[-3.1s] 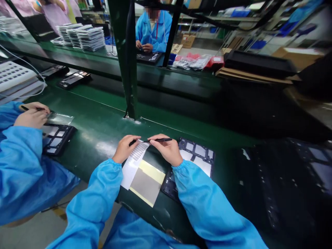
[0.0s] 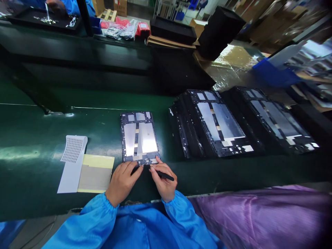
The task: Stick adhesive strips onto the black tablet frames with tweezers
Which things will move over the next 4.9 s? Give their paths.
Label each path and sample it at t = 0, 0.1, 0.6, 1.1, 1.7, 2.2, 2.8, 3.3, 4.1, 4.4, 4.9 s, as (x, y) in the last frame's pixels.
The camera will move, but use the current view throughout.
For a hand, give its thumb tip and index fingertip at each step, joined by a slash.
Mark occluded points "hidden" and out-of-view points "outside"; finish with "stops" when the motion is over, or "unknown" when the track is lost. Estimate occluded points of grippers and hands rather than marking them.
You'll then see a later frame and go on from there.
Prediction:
black tweezers: (163, 175) (163, 175) (165, 176) hidden hidden hidden (254, 167) (156, 167) (112, 168) (92, 169) (95, 178)
black tablet frame: (140, 138) (140, 138) (140, 139) (140, 141) (103, 89) stops
black tablet frame: (217, 122) (217, 122) (217, 122) (217, 122) (217, 122) (214, 119) (215, 122) (136, 149) stops
yellow sheet of gray adhesive strips: (95, 174) (95, 174) (95, 174) (95, 174) (95, 174) (95, 174) (95, 174) (95, 174) (90, 192) (89, 196) (89, 196)
left hand: (136, 171)/(142, 167) (137, 171)/(142, 167) (137, 171)/(143, 166) (117, 175)/(116, 165) (111, 173)/(110, 165) (206, 150)/(195, 129) (198, 153)/(189, 126) (115, 173)/(114, 159) (86, 190)/(83, 173) (87, 188)/(82, 171) (83, 187)/(82, 176)
right hand: (153, 169)/(152, 170) (153, 169)/(152, 170) (154, 168)/(153, 171) (153, 169)/(158, 156) (86, 140)/(82, 130) (259, 140)/(249, 136) (246, 159)/(235, 145) (150, 168)/(153, 156) (102, 187)/(97, 190) (79, 172)/(85, 175) (83, 183)/(82, 184)

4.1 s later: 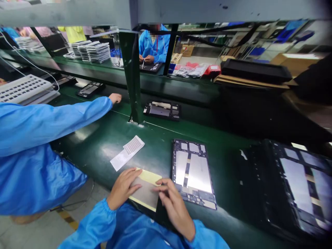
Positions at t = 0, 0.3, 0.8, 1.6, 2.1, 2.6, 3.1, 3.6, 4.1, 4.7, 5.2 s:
black tweezers: (170, 179) (155, 171) (157, 180) (150, 182) (162, 191) (229, 197) (198, 185) (198, 184) (189, 178) (253, 209) (233, 202)
black tablet frame: (192, 173) (192, 173) (192, 173) (192, 173) (192, 173) (192, 168) (186, 159) stops
yellow sheet of gray adhesive strips: (146, 189) (145, 191) (143, 192) (142, 191) (144, 189) (146, 177) (146, 177) (146, 177) (147, 178) (144, 174) (146, 172)
left hand: (140, 186)/(142, 171) (141, 184)/(141, 168) (140, 182)/(140, 173) (139, 181)/(139, 174) (137, 178)/(138, 170) (182, 196)/(183, 194) (169, 187)/(174, 181) (170, 186)/(174, 181) (136, 180)/(134, 166) (136, 175)/(136, 165) (139, 173)/(138, 161)
right hand: (161, 191)/(153, 190) (149, 169)/(146, 173) (148, 179)/(146, 179) (142, 183)/(139, 181) (151, 188)/(147, 188) (216, 191)/(217, 192) (185, 182)/(183, 182) (186, 182)/(184, 182) (179, 177)/(178, 177) (249, 204)/(246, 203) (216, 194)/(215, 194)

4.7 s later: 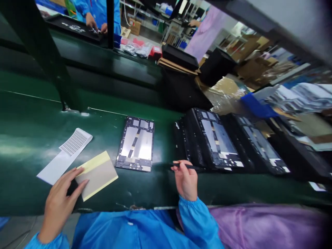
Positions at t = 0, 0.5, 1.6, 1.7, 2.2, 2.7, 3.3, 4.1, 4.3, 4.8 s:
black tweezers: (183, 165) (172, 166) (148, 161) (148, 161) (146, 162) (143, 162) (143, 155) (157, 187) (158, 194) (156, 189)
left hand: (85, 181)/(83, 169) (87, 178)/(80, 165) (126, 177)/(130, 170) (126, 178)/(130, 170) (126, 178)/(131, 170) (126, 177)/(130, 169) (72, 186)/(72, 177) (129, 183)/(131, 186) (129, 185)/(129, 187) (128, 190)/(126, 189)
right hand: (180, 163)/(179, 163) (162, 165)/(162, 165) (138, 163)/(137, 164) (138, 164)/(137, 165) (137, 166)/(135, 167) (134, 166)/(134, 167) (133, 162)/(132, 161) (142, 190)/(136, 193) (145, 196)/(137, 197) (141, 193)/(140, 191)

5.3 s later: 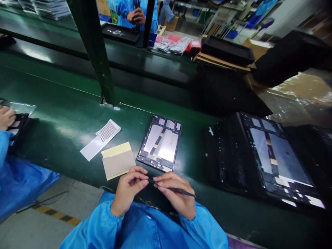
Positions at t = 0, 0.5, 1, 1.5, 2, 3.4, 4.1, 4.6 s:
black tweezers: (176, 190) (172, 165) (169, 164) (177, 160) (133, 157) (182, 165) (179, 168) (178, 168)
left hand: (147, 181)/(146, 179) (147, 175)/(152, 167) (147, 174)/(151, 167) (137, 177)/(142, 171) (107, 161)/(107, 158) (122, 166)/(122, 161) (148, 164)/(147, 154) (148, 164)/(147, 154)
right hand: (159, 189)/(158, 187) (160, 165)/(159, 165) (158, 165)/(156, 165) (166, 160)/(164, 161) (121, 162)/(120, 162) (170, 166)/(169, 166) (167, 168)/(165, 168) (166, 168)/(165, 168)

